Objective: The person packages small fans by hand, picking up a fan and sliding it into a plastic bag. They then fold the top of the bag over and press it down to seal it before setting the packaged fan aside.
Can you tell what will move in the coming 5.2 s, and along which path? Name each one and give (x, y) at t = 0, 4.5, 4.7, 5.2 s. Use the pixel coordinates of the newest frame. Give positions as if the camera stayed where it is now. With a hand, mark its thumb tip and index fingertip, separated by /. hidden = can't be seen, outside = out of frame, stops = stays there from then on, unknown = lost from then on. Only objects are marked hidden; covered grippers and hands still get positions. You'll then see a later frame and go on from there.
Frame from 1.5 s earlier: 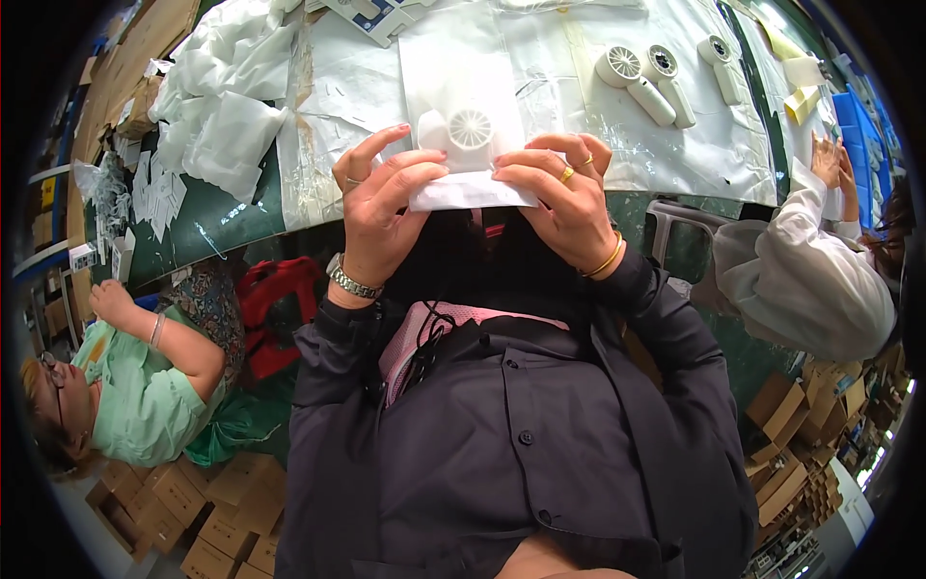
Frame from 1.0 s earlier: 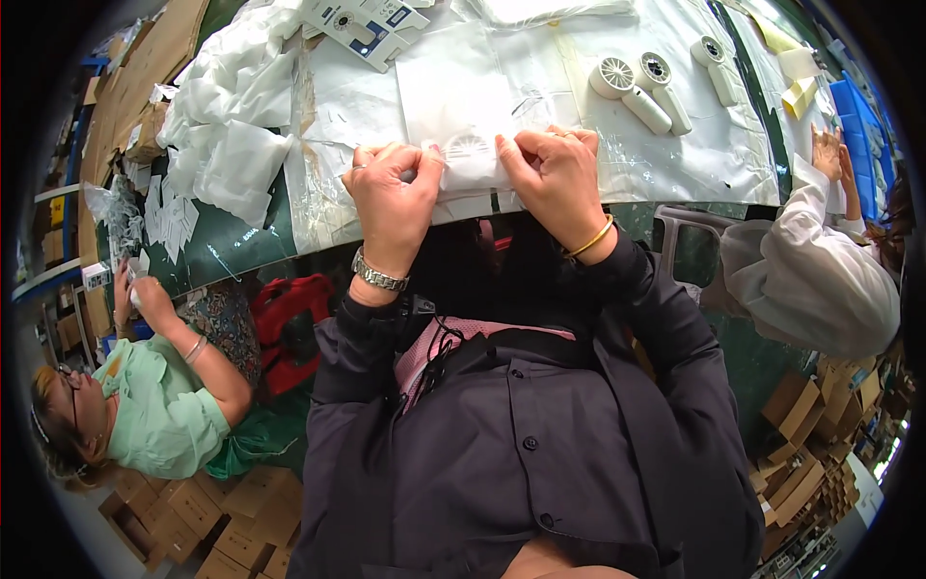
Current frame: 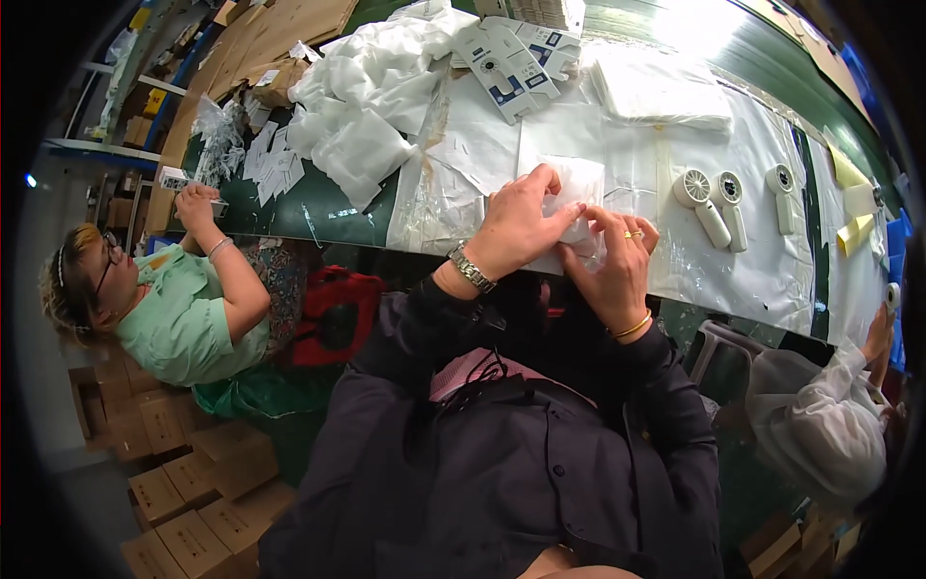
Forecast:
left hand: (579, 208)/(557, 192) (410, 313)/(431, 251) (390, 283)/(427, 242) (368, 254)/(433, 229)
right hand: (567, 246)/(586, 212) (708, 252)/(726, 245) stops

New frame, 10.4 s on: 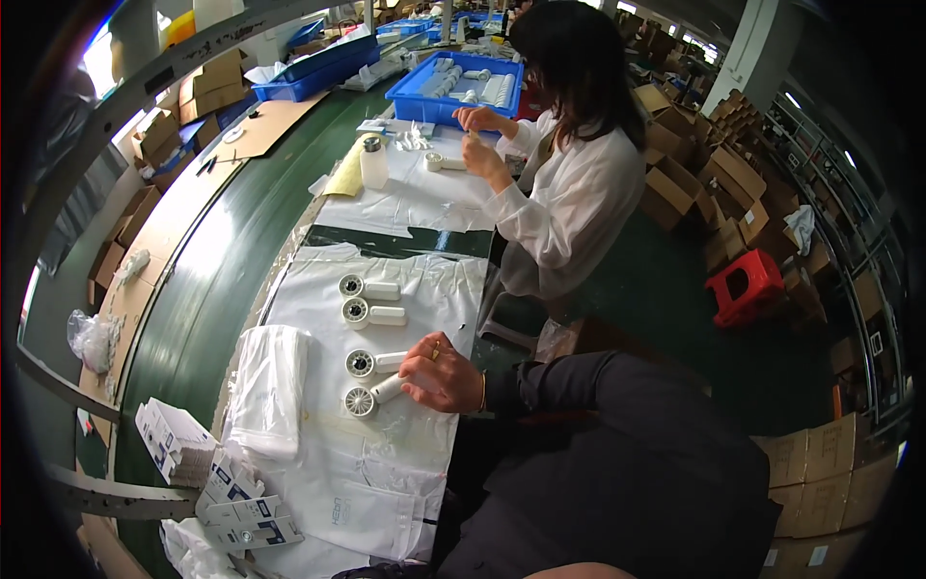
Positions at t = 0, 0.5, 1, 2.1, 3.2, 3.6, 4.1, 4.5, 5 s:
right hand: (409, 386)/(407, 375) (377, 417)/(378, 409) outside/(292, 569) (391, 432)/(388, 424) (397, 401)/(410, 401) stops

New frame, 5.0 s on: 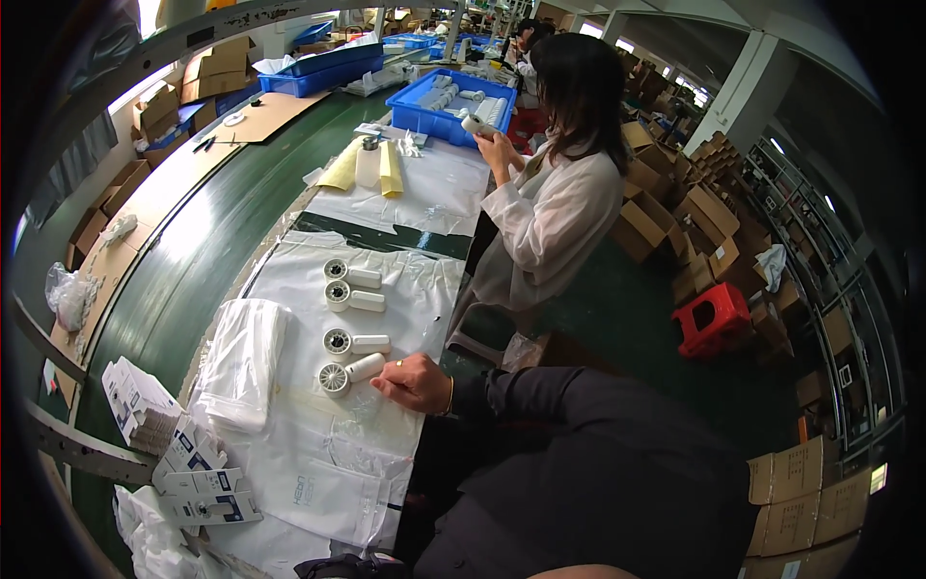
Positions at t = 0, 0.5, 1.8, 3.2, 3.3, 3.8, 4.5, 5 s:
small clear plastic scrap: hidden hidden hidden hidden (293, 383) (280, 390) (264, 399) hidden
left hand: outside outside (419, 403)/(407, 411) (322, 399)/(268, 383) (320, 397)/(268, 381) (290, 406)/(264, 394) (262, 414)/(256, 401) (273, 406)/(262, 388)
right hand: (375, 383)/(389, 388) (379, 381)/(392, 386) (386, 390)/(405, 394) (292, 292)/(255, 343) (290, 295)/(254, 346) (275, 323)/(248, 364) (277, 405)/(262, 382) (279, 391)/(265, 366)

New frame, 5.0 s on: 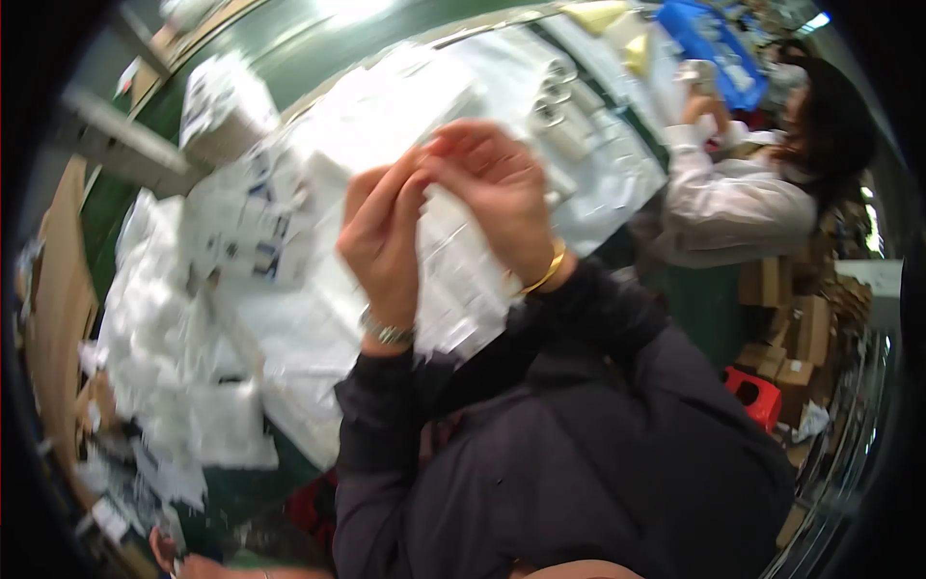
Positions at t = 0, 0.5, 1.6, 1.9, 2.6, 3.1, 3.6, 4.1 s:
small clear plastic scrap: hidden hidden (305, 196) (305, 194) (282, 219) (309, 217) (311, 203) (306, 216)
left hand: (401, 181)/(402, 154) (301, 216)/(303, 196) (314, 224)/(302, 200) (323, 217)/(307, 190) (297, 235)/(281, 218) (302, 247)/(295, 230) (317, 230)/(303, 206) (302, 233)/(296, 216)
right hand: (422, 168)/(423, 132) (332, 202)/(323, 181) (323, 198)/(321, 173) (325, 190)/(331, 168) (322, 214)/(301, 175) (326, 213)/(320, 183) (327, 198)/(337, 171) (330, 205)/(318, 182)

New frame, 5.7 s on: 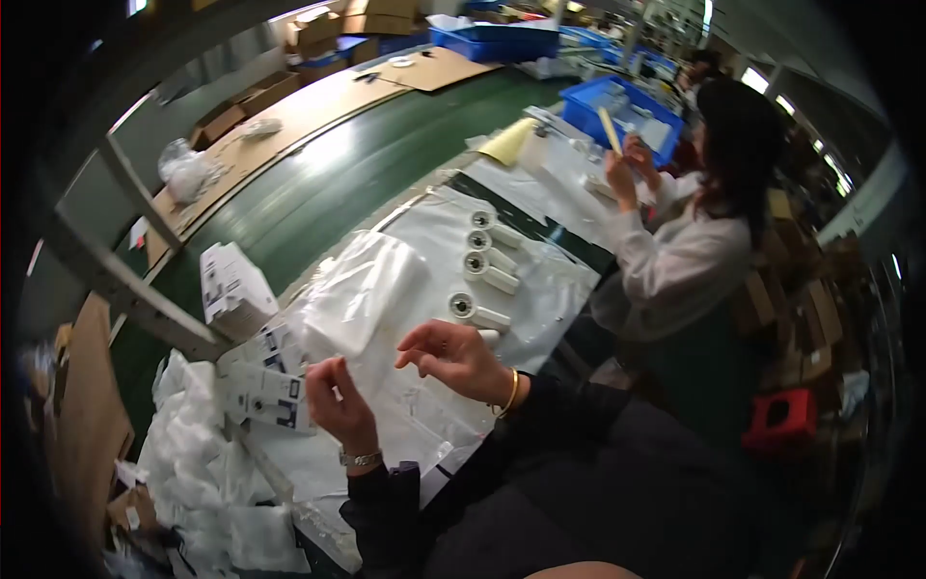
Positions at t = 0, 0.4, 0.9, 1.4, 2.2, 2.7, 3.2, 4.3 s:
white handheld fan: (486, 337) (486, 337) (486, 337) (486, 337) (486, 337) (459, 334) (469, 353) (465, 350)
left hand: (337, 360)/(340, 364) (354, 352)/(354, 338) (308, 397)/(317, 386) outside (370, 515)/(362, 514) (418, 455)/(410, 441) (413, 450)/(404, 433) (357, 444)/(364, 434)
right hand: (412, 359)/(398, 345) (502, 356)/(497, 354) (493, 356)/(490, 355) (492, 362)/(488, 362) (474, 357)/(473, 344) (442, 357)/(459, 322) (457, 392)/(457, 360) (450, 387)/(460, 356)

